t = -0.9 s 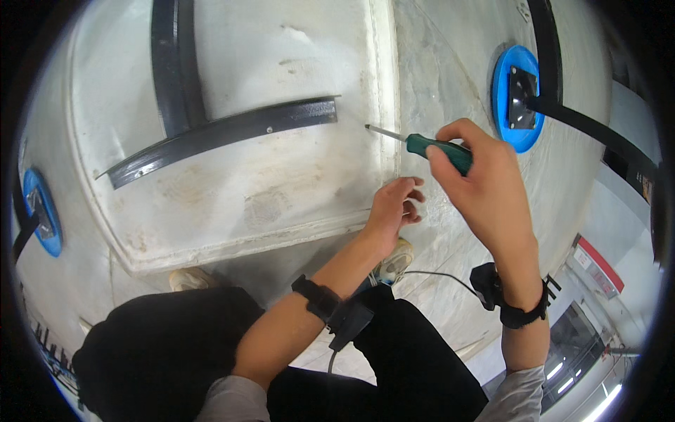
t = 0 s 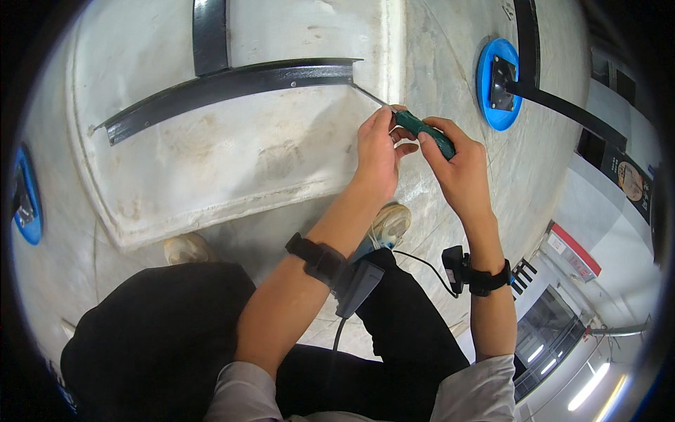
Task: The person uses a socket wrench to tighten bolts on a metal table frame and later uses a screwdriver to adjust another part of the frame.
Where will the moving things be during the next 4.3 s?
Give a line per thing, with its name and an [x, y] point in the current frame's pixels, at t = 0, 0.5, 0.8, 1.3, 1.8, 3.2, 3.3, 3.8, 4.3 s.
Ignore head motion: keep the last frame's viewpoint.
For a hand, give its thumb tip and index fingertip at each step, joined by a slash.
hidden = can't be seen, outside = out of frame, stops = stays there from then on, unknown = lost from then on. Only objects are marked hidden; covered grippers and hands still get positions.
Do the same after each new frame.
green-handled screwdriver: [407, 120] [406, 106] [414, 118] [374, 107] [359, 99] [358, 86] [359, 87] [356, 85] [347, 87]
left hand: [386, 109]/[406, 112] [389, 97]/[405, 101] [403, 108]/[417, 115] [354, 99]/[369, 92] [333, 89]/[351, 85] [334, 78]/[353, 78] [333, 77]/[355, 77] [330, 78]/[351, 77] [323, 78]/[345, 74]
right hand: [427, 138]/[430, 127] [424, 131]/[430, 116] [428, 144]/[436, 126] [394, 134]/[408, 127] [376, 121]/[394, 115] [379, 100]/[395, 93] [379, 99]/[395, 91] [377, 101]/[392, 91] [361, 94]/[378, 108]

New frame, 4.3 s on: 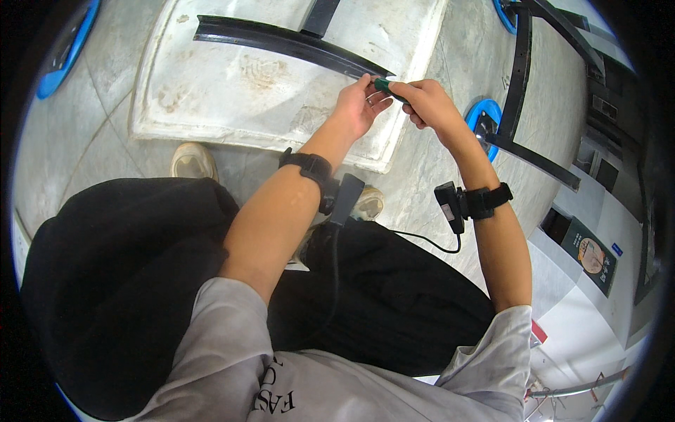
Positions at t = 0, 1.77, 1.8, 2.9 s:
left hand: [364, 77]/[379, 81] [381, 80]/[393, 86] stops
right hand: [395, 86]/[399, 102] [405, 92]/[409, 89] [407, 88]/[409, 82] [394, 85]/[398, 99]

